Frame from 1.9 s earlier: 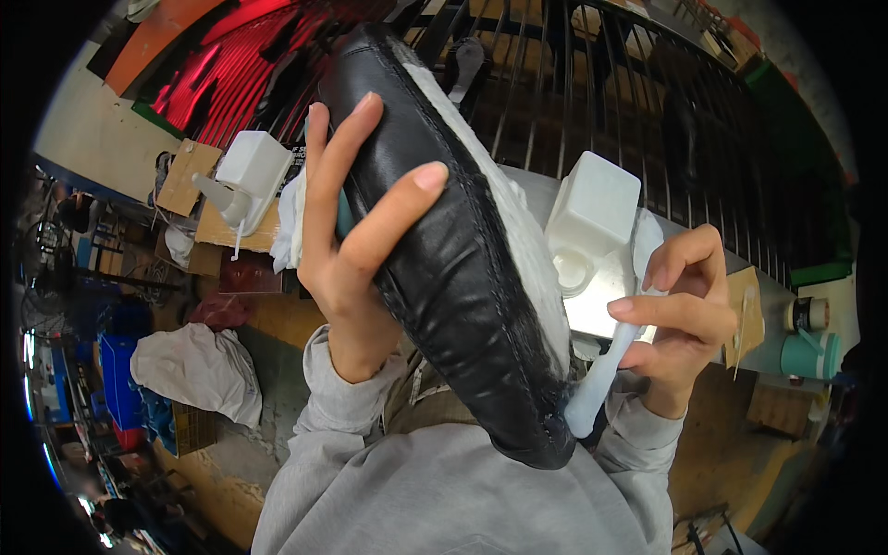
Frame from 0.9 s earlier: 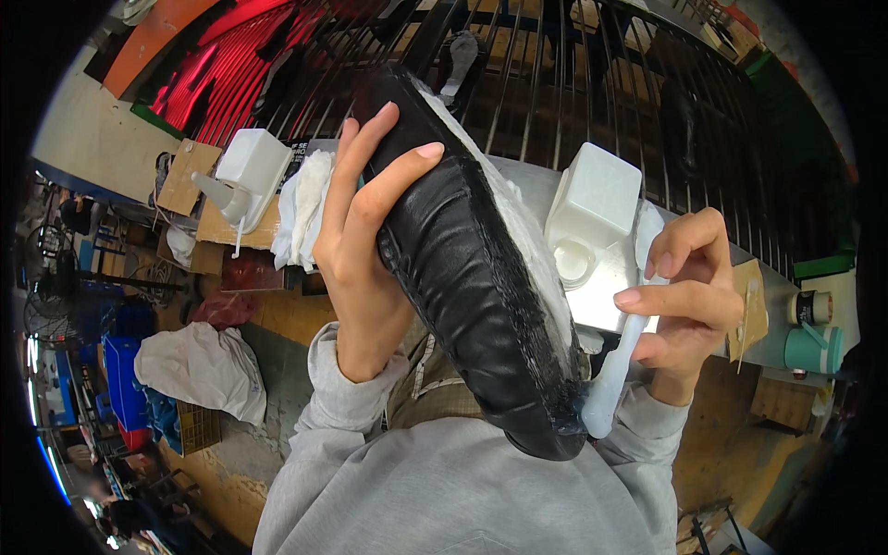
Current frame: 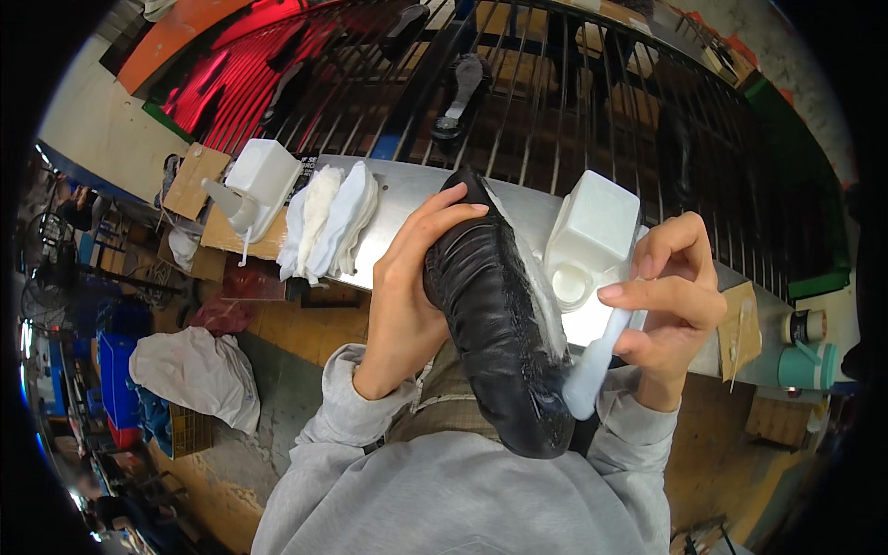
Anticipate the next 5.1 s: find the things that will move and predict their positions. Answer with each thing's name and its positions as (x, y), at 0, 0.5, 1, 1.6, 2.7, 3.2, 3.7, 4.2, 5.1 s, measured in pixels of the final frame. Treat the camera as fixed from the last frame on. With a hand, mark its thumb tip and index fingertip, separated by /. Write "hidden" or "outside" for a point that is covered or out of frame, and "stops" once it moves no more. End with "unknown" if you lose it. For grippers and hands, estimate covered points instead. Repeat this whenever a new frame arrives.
black leather shoe on a last with white sole pad: (499, 319) (509, 341) (512, 352) (515, 342) (480, 304) (402, 238) (508, 133) (547, 124) (548, 112)
black leather shoe on a teal last: (674, 146) (674, 146) (674, 146) (674, 146) (674, 146) (674, 146) (674, 146) (674, 146) (651, 132)
pale blue glue toothbrush: (613, 333) (603, 336) (584, 332) (617, 286) (545, 195) (665, 281) (679, 297) (685, 293) (698, 321)
left hand: (496, 288)/(482, 210) (514, 343)/(512, 250) (526, 412)/(556, 339) (506, 443)/(537, 370) (344, 288)/(474, 221) (372, 153)/(488, 167) (517, 130)/(542, 134) (530, 142)/(545, 144) (661, 186)/(651, 138)
right hand: (577, 368)/(605, 288) (574, 367)/(598, 288) (569, 357)/(580, 279) (620, 283)/(604, 256) (548, 226)/(548, 190) (646, 297)/(656, 278) (665, 310)/(673, 300) (669, 307)/(675, 298) (682, 329)/(690, 319)

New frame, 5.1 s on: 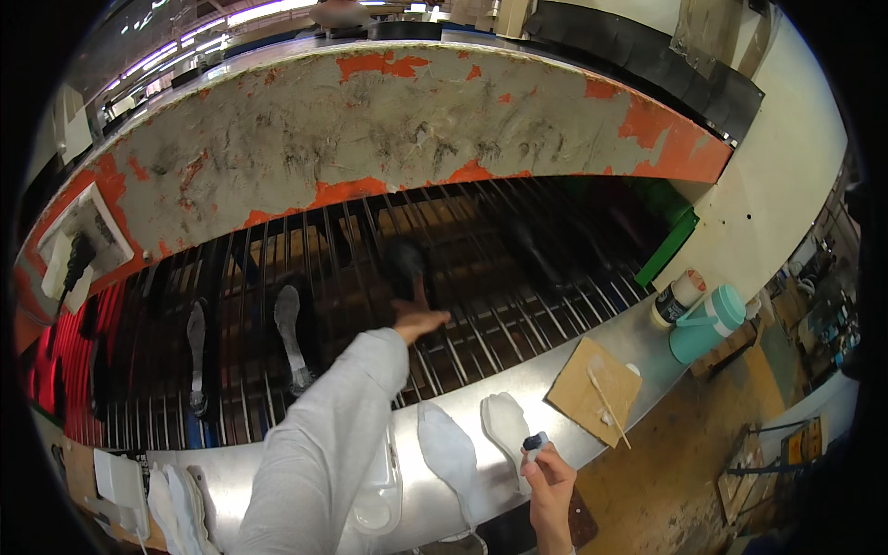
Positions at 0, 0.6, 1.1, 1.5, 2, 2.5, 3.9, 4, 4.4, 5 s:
black leather shoe on a teal last: (408, 275) (276, 481) (242, 553) outside outside outside outside outside outside outside
pale blue glue toothbrush: (534, 452) (533, 479) (435, 520) outside (396, 516) (405, 503) outside outside (402, 507) (421, 507)
left hand: (445, 320)/(415, 276) (225, 483)/(287, 449) outside/(227, 517) outside/(261, 537) outside/(226, 536) unknown
right hand: (519, 471)/(523, 456) (527, 493)/(513, 481) (439, 552)/(419, 554) outside/(274, 553) (421, 525)/(417, 514) (418, 504)/(415, 495) outside outside (414, 514)/(415, 503) (437, 510)/(443, 501)

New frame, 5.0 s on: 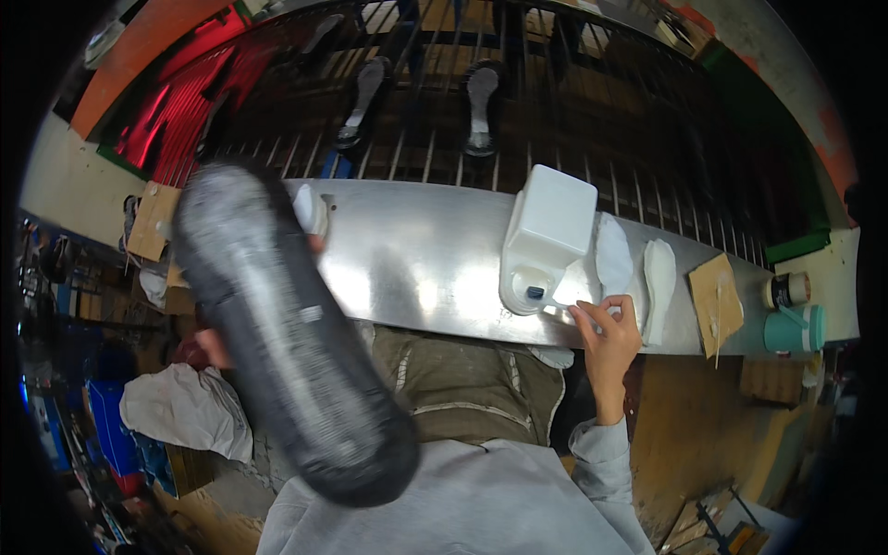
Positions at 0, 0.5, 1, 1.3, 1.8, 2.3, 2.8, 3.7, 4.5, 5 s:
black leather shoe on a teal last: (289, 333) (417, 277) (473, 302) (485, 317) (500, 330) (496, 314) (462, 306) (397, 303) (397, 308) (385, 301)
pale blue glue toothbrush: (562, 305) (549, 337) (583, 273) (617, 239) (635, 280) (609, 366) (597, 383) (578, 339) (571, 307) (584, 378)
left hand: (197, 334)/(264, 241) (428, 408)/(442, 282) (475, 463)/(488, 300) (483, 475)/(499, 334) (481, 491)/(496, 313) (473, 495)/(510, 320) (464, 484)/(478, 330) (398, 421)/(400, 290) (420, 478)/(454, 351) (385, 411)/(387, 292)
right hand: (576, 314)/(585, 306) (528, 363)/(559, 300) (549, 303)/(598, 232) (583, 268)/(637, 204) (593, 307)/(642, 220) (598, 379)/(624, 293) (597, 395)/(621, 311) (565, 358)/(577, 310) (553, 334)/(579, 263) (563, 399)/(581, 332)

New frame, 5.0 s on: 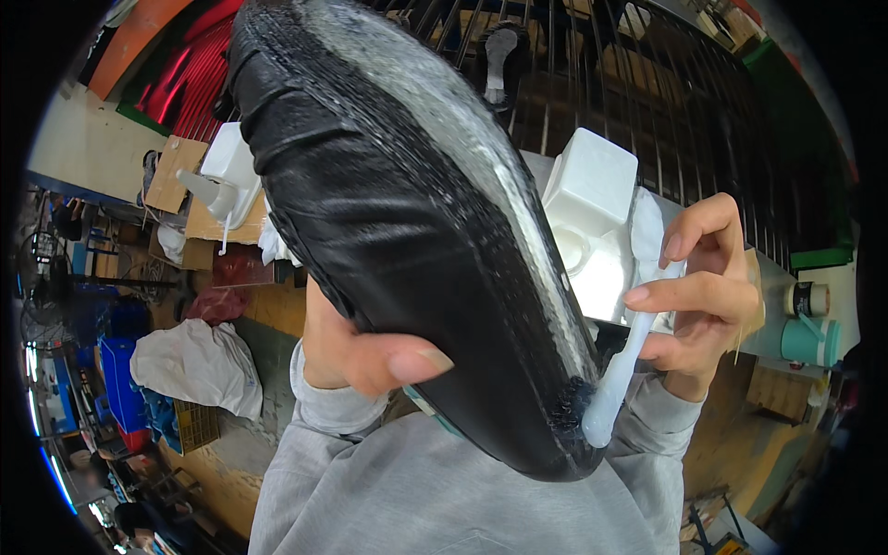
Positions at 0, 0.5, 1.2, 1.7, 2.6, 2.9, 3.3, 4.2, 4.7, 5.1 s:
black leather shoe on a teal last: (423, 243) (446, 271) (456, 293) (467, 344) (500, 392) (507, 389) (505, 390) (324, 150) (255, 224) (410, 162)
pale blue glue toothbrush: (631, 347) (628, 346) (616, 334) (565, 324) (540, 316) (540, 312) (545, 320) (597, 259) (601, 269) (614, 297)
left hand: (414, 364)/(425, 236) (380, 278)/(421, 194) (375, 237)/(439, 213) (405, 257)/(496, 268) (509, 340)/(583, 324) (488, 354)/(579, 329) (473, 371)/(582, 339) (161, 358)/(233, 98) (315, 228)/(233, 100) (438, 191)/(371, 191)
right hand: (605, 369)/(633, 295) (606, 370)/(624, 303) (595, 357)/(608, 284) (567, 371)/(551, 282) (545, 351)/(520, 290) (549, 354)/(527, 279) (556, 356)/(534, 289) (604, 268)/(617, 256) (613, 277)/(618, 269) (587, 318)/(626, 264)

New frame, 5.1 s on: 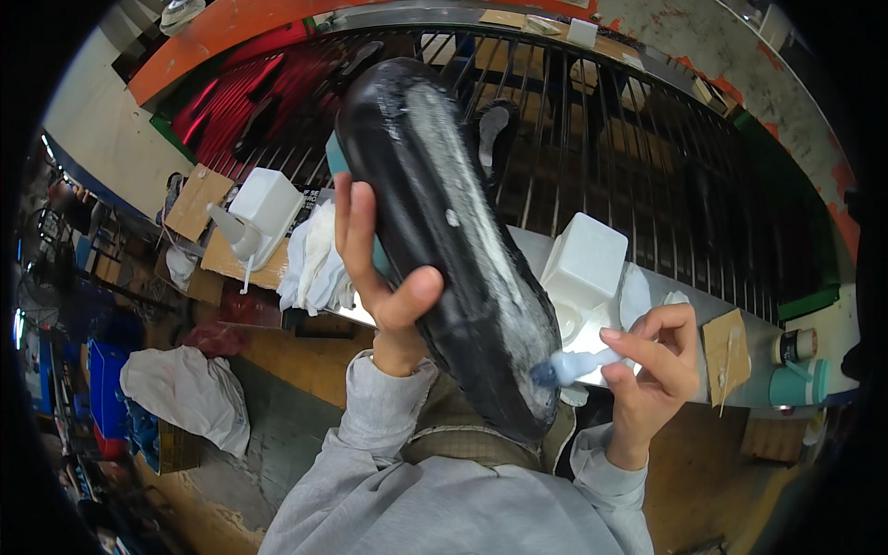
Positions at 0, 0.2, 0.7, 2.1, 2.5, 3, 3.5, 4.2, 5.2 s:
black leather shoe on a teal last: (451, 250) (466, 254) (521, 294) (492, 282) (456, 277) (472, 281) (473, 294) (329, 274) (462, 320)
pale blue glue toothbrush: (599, 358) (594, 327) (660, 267) (609, 399) (601, 388) (615, 321) (602, 390) (595, 324) (560, 357)
left hand: (466, 272)/(426, 272) (492, 298)/(466, 309) (529, 348)/(513, 406) (540, 328)/(513, 354) (501, 291)/(442, 280) (530, 314)/(493, 316) (514, 296)/(470, 264) (377, 324)/(366, 239) (474, 293)/(409, 233)
right hand: (578, 375)/(609, 331) (566, 353)/(609, 299) (618, 290)/(672, 236) (592, 408)/(620, 343) (572, 400)/(598, 345) (580, 353)/(618, 296) (577, 411)/(606, 350) (600, 333)/(612, 327) (541, 374)/(560, 331)

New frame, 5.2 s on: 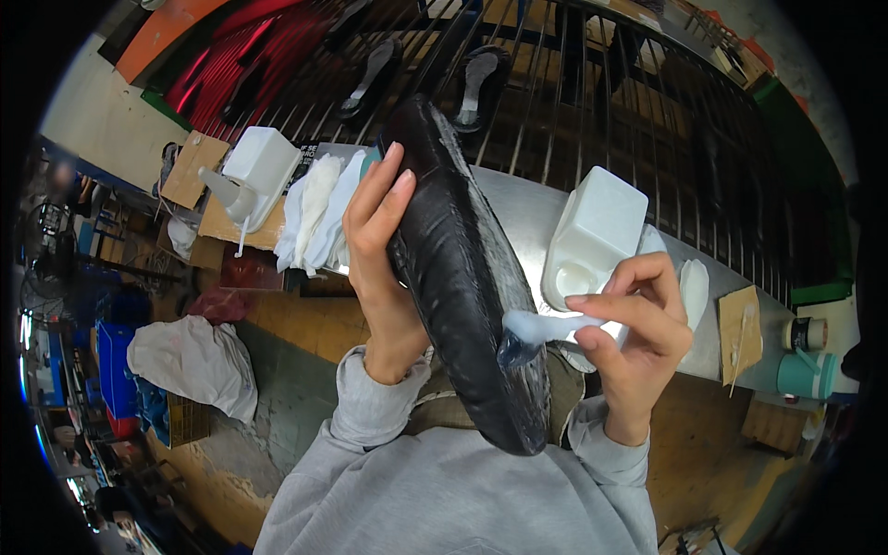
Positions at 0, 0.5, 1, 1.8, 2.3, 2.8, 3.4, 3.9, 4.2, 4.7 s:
black leather shoe on a teal last: (465, 277) (474, 286) (487, 316) (503, 351) (480, 350) (392, 295) (329, 281) (406, 203) (448, 180) (488, 212)
pale blue glue toothbrush: (576, 325) (601, 343) (600, 365) (579, 337) (535, 279) (723, 253) (706, 252) (644, 395) (602, 361) (735, 158)
white foot-shaped sole pad: (652, 243) (652, 243) (652, 243) (652, 243) (652, 243) (652, 243) (671, 286) (612, 392) (507, 411) (536, 274)
left hand: (480, 247)/(402, 177) (508, 266)/(433, 185) (505, 289)/(435, 197) (509, 454)/(541, 346) (469, 438)/(487, 311) (264, 294)/(381, 195) (238, 245)/(360, 185) (300, 192)/(362, 155) (329, 154)/(419, 123) (375, 196)/(480, 167)
right hand: (553, 342)/(577, 295) (572, 373)/(597, 306) (565, 394)/(591, 320) (568, 339)/(577, 282) (545, 301)/(546, 265) (689, 262)/(690, 260) (669, 268)/(679, 267) (607, 420)/(619, 406) (523, 395)/(537, 370) (547, 217)/(580, 169)

